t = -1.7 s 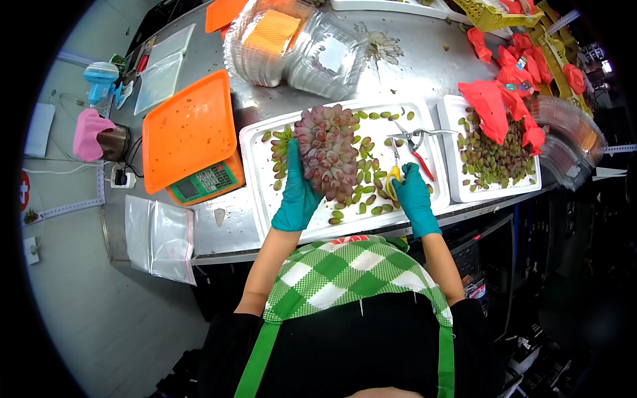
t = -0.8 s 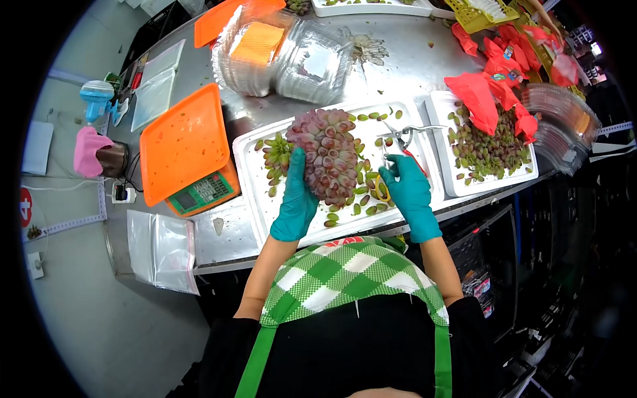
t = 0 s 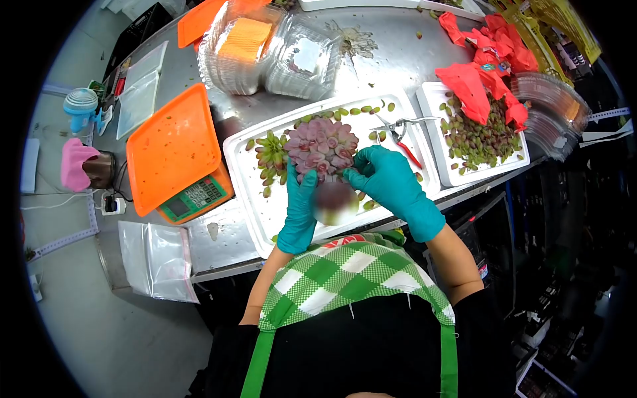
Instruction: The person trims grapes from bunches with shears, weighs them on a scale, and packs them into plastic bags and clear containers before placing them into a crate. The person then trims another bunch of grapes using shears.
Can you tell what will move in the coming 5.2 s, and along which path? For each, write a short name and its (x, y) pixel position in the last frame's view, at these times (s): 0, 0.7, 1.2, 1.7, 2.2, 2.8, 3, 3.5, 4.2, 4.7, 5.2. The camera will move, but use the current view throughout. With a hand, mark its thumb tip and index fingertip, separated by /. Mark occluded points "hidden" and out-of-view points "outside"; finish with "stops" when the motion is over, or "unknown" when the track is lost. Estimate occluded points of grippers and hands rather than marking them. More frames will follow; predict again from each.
bunch of purple grapes: (323, 162) (312, 161) (304, 163) (310, 165) (308, 166) (309, 170) (309, 172) (314, 172) (315, 172) (313, 172) (304, 171)
yellow and green handled scissors: hidden hidden (376, 168) (381, 169) (376, 170) (371, 177) (351, 173) (336, 173) (338, 174) (340, 181) (363, 178)
left hand: (309, 169)/(301, 148) (308, 173)/(282, 155) (267, 167)/(295, 152) (274, 167)/(300, 150) (273, 168)/(296, 153) (278, 170)/(300, 155) (280, 174)/(297, 157) (284, 174)/(300, 159) (280, 174)/(304, 158) (279, 180)/(297, 161) (267, 175)/(291, 157)
right hand: (344, 176)/(358, 170) (335, 175)/(349, 168) (376, 150)/(385, 121) (379, 180)/(392, 170) (379, 178)/(386, 160) (396, 172)/(372, 147) (381, 175)/(371, 162) (375, 184)/(377, 178) (379, 189)/(378, 184) (390, 184)/(393, 178) (387, 184)/(385, 172)

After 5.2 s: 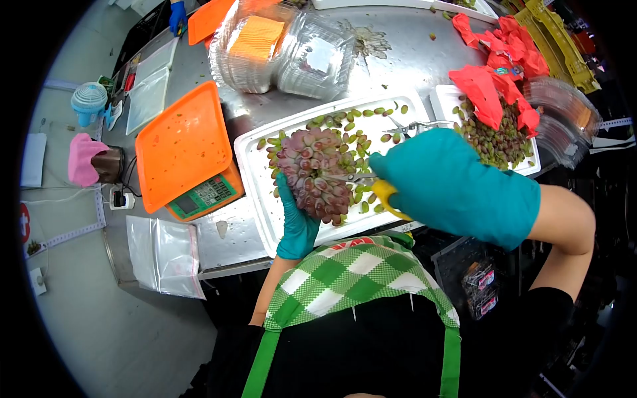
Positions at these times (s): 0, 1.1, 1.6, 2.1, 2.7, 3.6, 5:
bunch of purple grapes: (316, 173) (362, 162) (313, 174) (312, 177) (309, 177) (317, 178) (326, 181)
yellow and green handled scissors: (376, 184) (425, 187) (425, 187) (425, 187) (398, 180) (388, 183) (363, 178)
left hand: (278, 176)/(303, 158) (329, 157)/(324, 138) (276, 178)/(312, 155) (282, 183)/(307, 158) (274, 176)/(302, 156) (303, 180)/(320, 166) (305, 176)/(330, 161)
right hand: (400, 192)/(398, 179) (399, 144)/(369, 140) (348, 175)/(364, 133) (336, 182)/(341, 164) (402, 182)/(411, 161) (412, 186)/(396, 160) (401, 182)/(396, 175)

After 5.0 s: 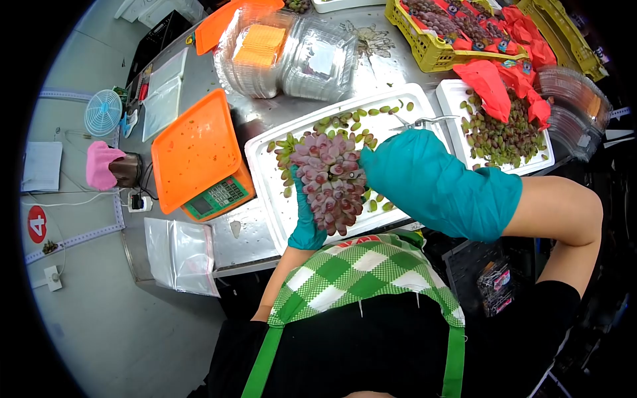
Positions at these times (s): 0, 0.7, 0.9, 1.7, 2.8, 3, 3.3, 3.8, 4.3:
bunch of purple grapes: (328, 179) (311, 175) (308, 176) (330, 169) (347, 184) (349, 183) (345, 183) (341, 180) (340, 180)
yellow and green handled scissors: (356, 174) (391, 180) (417, 155) (423, 184) (423, 184) (423, 184) (423, 184) (406, 178) (416, 167)
left hand: (307, 175)/(332, 161) (285, 174)/(313, 156) (283, 176)/(312, 157) (294, 165)/(327, 147) (320, 167)/(347, 160) (325, 165)/(347, 157) (322, 167)/(343, 159) (311, 167)/(340, 158) (313, 168)/(334, 159)
right hand: (394, 177)/(388, 170) (409, 183)/(393, 154) (415, 167)/(422, 143) (345, 182)/(357, 134) (348, 152)/(350, 140) (344, 161)/(352, 143) (348, 154)/(354, 142) (410, 189)/(414, 168) (420, 178)/(415, 148)

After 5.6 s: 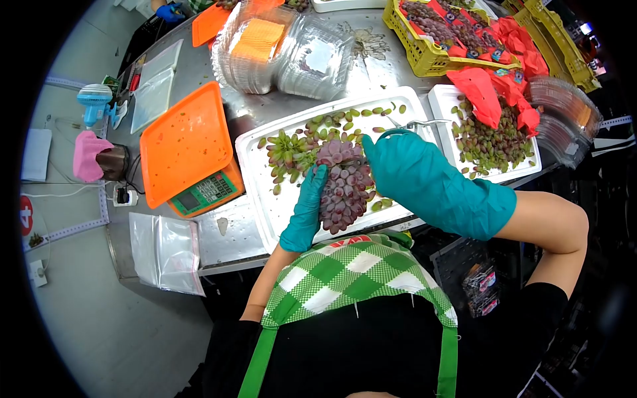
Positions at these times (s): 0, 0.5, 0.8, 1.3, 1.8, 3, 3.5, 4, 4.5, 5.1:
bunch of purple grapes: (343, 184) (338, 186) (327, 176) (333, 161) (337, 159) (325, 156) (309, 152) (329, 152) (305, 153) (316, 162)
yellow and green handled scissors: (360, 161) (388, 163) (396, 163) (429, 188) stops
left hand: (323, 168)/(336, 163) (312, 167)/(341, 164) (299, 165)/(325, 153) (299, 147)/(326, 134) (312, 147)/(327, 138) (289, 144)/(315, 126) (271, 148)/(306, 124) (301, 144)/(308, 122) (280, 154)/(307, 133) (277, 153)/(313, 125)
right hand: (399, 161)/(389, 148) (409, 166)/(389, 133) (396, 174)/(407, 148) (363, 170)/(383, 130) (363, 143)/(355, 129) (354, 128)/(337, 122) (327, 164)/(329, 116) (360, 142)/(357, 114) (365, 177)/(361, 149) (345, 185)/(352, 165)

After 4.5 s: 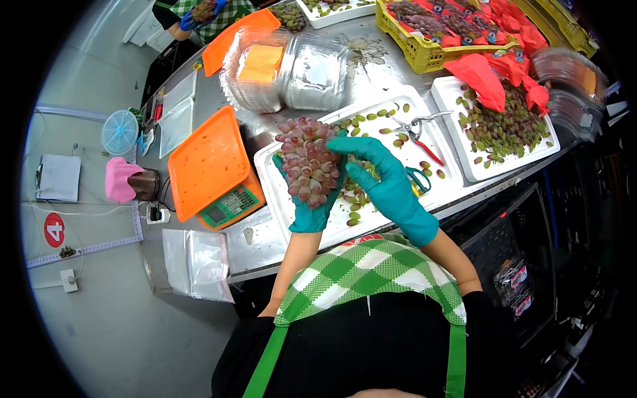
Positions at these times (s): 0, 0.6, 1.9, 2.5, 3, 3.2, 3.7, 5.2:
yellow and green handled scissors: (417, 180) (417, 180) (417, 180) (405, 172) (384, 171) (340, 167) (323, 170) (387, 168)
left hand: (285, 161)/(309, 141) (278, 160)/(310, 133) (278, 157)/(313, 133) (290, 159)/(317, 139) (320, 166)/(315, 141) (315, 161)/(313, 139) unknown
right hand: (348, 169)/(339, 144) (334, 180)/(337, 161) (368, 161)/(365, 142) (409, 188)/(414, 168) (416, 167)/(387, 138) (395, 162)/(361, 141) (364, 184)/(356, 173) (390, 180)/(391, 167)

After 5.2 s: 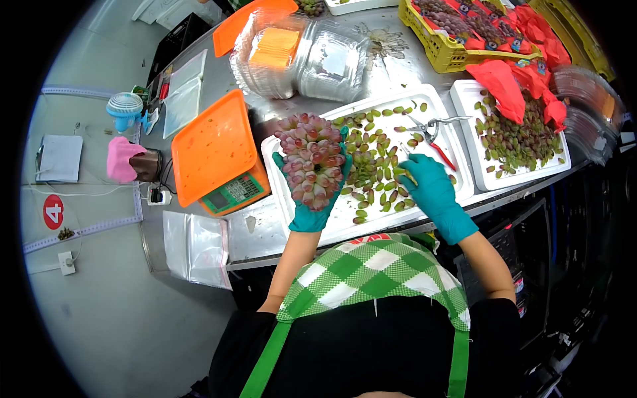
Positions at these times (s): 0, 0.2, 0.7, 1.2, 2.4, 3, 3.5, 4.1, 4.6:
bunch of purple grapes: (311, 158) (323, 159) (324, 163) (317, 162) (325, 170) (329, 167) (314, 169) stops
yellow and green handled scissors: (402, 172) (423, 172) (423, 172) (418, 169) (340, 182) (349, 180) (382, 159) (361, 164) (359, 157)
left hand: (281, 154)/(323, 131) (302, 157)/(330, 137) (299, 162)/(331, 140) (315, 154)/(339, 138) (332, 180)/(336, 158) (310, 171)/(331, 150) (290, 172)/(322, 133) (278, 177)/(317, 141) (284, 185)/(311, 145)
right hand: (404, 184)/(406, 170) (354, 192)/(347, 170) (356, 170)/(350, 157) (424, 187)/(429, 162) (370, 194)/(363, 180) (396, 185)/(379, 171) (383, 176)/(379, 145) (352, 179)/(360, 156) (348, 180)/(351, 154)

